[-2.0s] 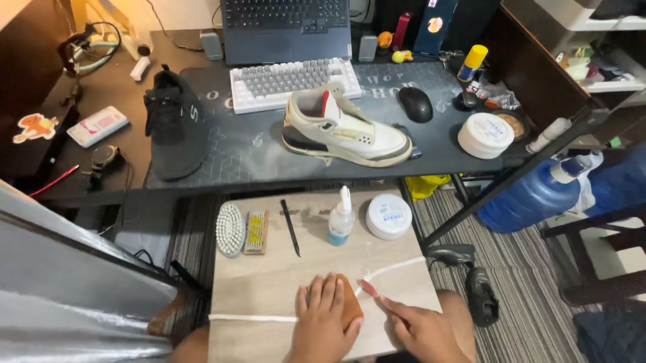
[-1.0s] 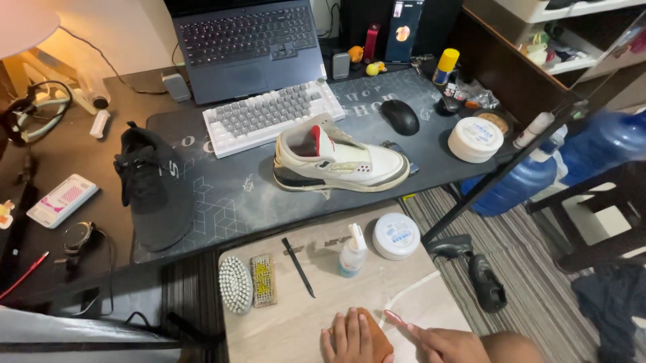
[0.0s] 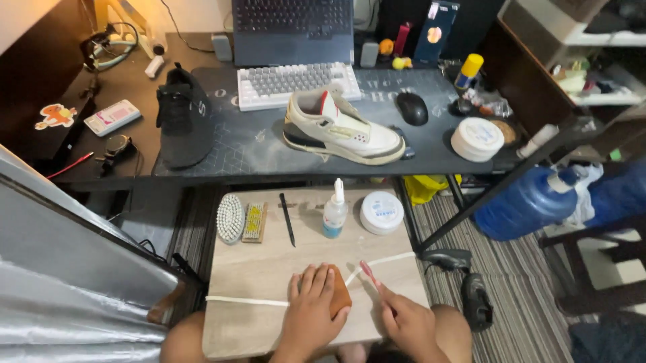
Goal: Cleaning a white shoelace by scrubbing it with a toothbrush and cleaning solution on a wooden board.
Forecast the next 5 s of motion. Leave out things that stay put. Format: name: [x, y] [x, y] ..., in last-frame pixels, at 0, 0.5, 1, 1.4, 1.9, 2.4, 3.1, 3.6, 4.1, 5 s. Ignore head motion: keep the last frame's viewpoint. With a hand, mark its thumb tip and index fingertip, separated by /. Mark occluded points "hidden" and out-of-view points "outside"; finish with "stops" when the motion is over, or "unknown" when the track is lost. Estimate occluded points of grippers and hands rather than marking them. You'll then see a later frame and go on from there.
red toothbrush: [372, 278] [375, 278] [366, 288] [353, 291] [357, 291] [363, 284] [355, 290] [371, 279] [384, 275] [360, 291]
right hand: [387, 308]/[380, 286] [388, 304]/[382, 285] [385, 312]/[375, 293] [373, 319]/[362, 298] [375, 319]/[364, 297] [381, 312]/[370, 293] [374, 317]/[361, 297] [389, 305]/[381, 286] [400, 301]/[393, 283] [378, 315]/[370, 300]

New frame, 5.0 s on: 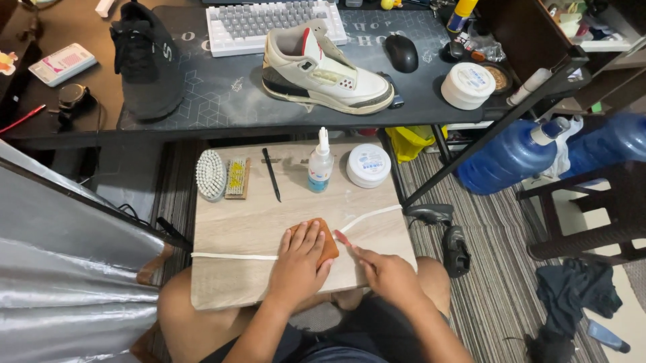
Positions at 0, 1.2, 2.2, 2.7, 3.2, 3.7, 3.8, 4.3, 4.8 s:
red toothbrush: [349, 245] [347, 245] [363, 233] [358, 233] [347, 239] [344, 242] [345, 241] [345, 242] [364, 224]
right hand: [366, 266]/[359, 253] [362, 267]/[354, 251] [375, 257]/[368, 240] [372, 257]/[366, 240] [360, 263]/[355, 247] [354, 268]/[353, 251] [353, 264]/[351, 248] [356, 271]/[354, 249] [366, 242]/[369, 230]

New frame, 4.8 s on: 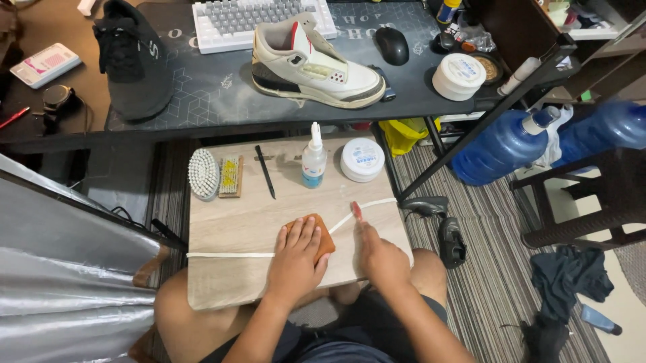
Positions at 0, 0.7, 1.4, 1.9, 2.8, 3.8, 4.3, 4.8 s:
red toothbrush: [360, 220] [353, 222] [352, 226] [358, 222] [351, 230] [361, 225] stops
right hand: [363, 238]/[366, 226] [361, 242]/[361, 228] [364, 247]/[361, 234] [369, 242]/[364, 234] [366, 252]/[357, 239] [373, 246]/[367, 235] [370, 248]/[363, 237] [368, 247]/[364, 240]

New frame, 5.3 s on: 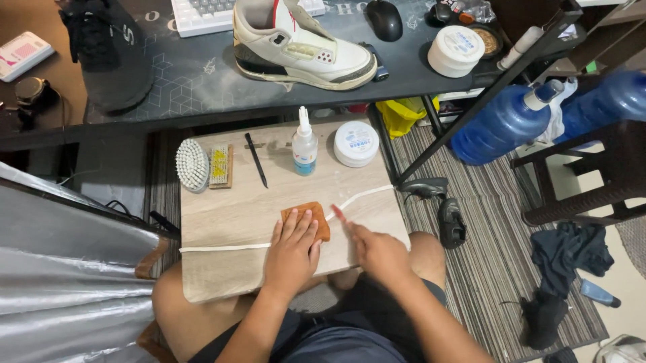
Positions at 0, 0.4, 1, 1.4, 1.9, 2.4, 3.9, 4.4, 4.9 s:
red toothbrush: [344, 221] [337, 228] [338, 227] [357, 211] [355, 214] [344, 223] [357, 221] [355, 214] [348, 225]
right hand: [358, 240]/[353, 232] [352, 247]/[345, 238] [354, 246]/[347, 238] [367, 233]/[365, 223] [368, 237]/[363, 221] [359, 245]/[352, 230] [370, 244]/[364, 233] [367, 236]/[363, 226] [364, 247]/[356, 233]

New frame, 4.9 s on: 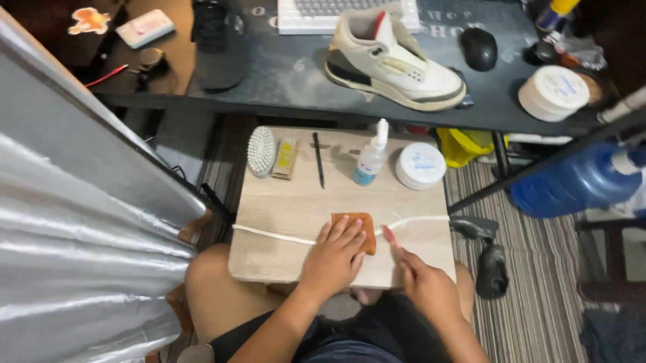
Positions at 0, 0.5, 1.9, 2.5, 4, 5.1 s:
red toothbrush: [395, 244] [399, 246] [394, 237] [369, 246] [388, 233] [386, 234]
folded orange cloth: [353, 233] [354, 234] [338, 226] [330, 229] stops
white shoelace: [376, 232] [378, 233] [363, 232] [355, 234] stops
left hand: [363, 254]/[364, 232] [363, 255]/[363, 234] [346, 246]/[347, 229] [340, 254]/[341, 231] stops
right hand: [408, 270]/[401, 254] [413, 273]/[405, 254] [404, 263]/[399, 250] [383, 275]/[376, 252] [395, 258]/[396, 242] [393, 258]/[394, 245]

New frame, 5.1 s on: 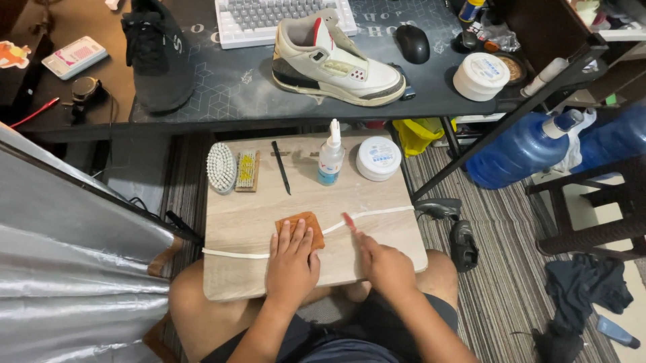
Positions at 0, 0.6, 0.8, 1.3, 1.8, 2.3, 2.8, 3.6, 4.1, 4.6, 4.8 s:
red toothbrush: [353, 228] [348, 230] [355, 225] [355, 227] [339, 236] [333, 240] [350, 229] [334, 241] [346, 233] [355, 228] [336, 242]
right hand: [363, 250]/[363, 237] [360, 252]/[358, 238] [365, 248]/[365, 233] [365, 248]/[364, 236] [353, 258]/[349, 242] [346, 264]/[341, 249] [363, 252]/[358, 240] [350, 265]/[345, 250] [362, 258]/[356, 244] [366, 251]/[362, 236] [352, 266]/[343, 248]

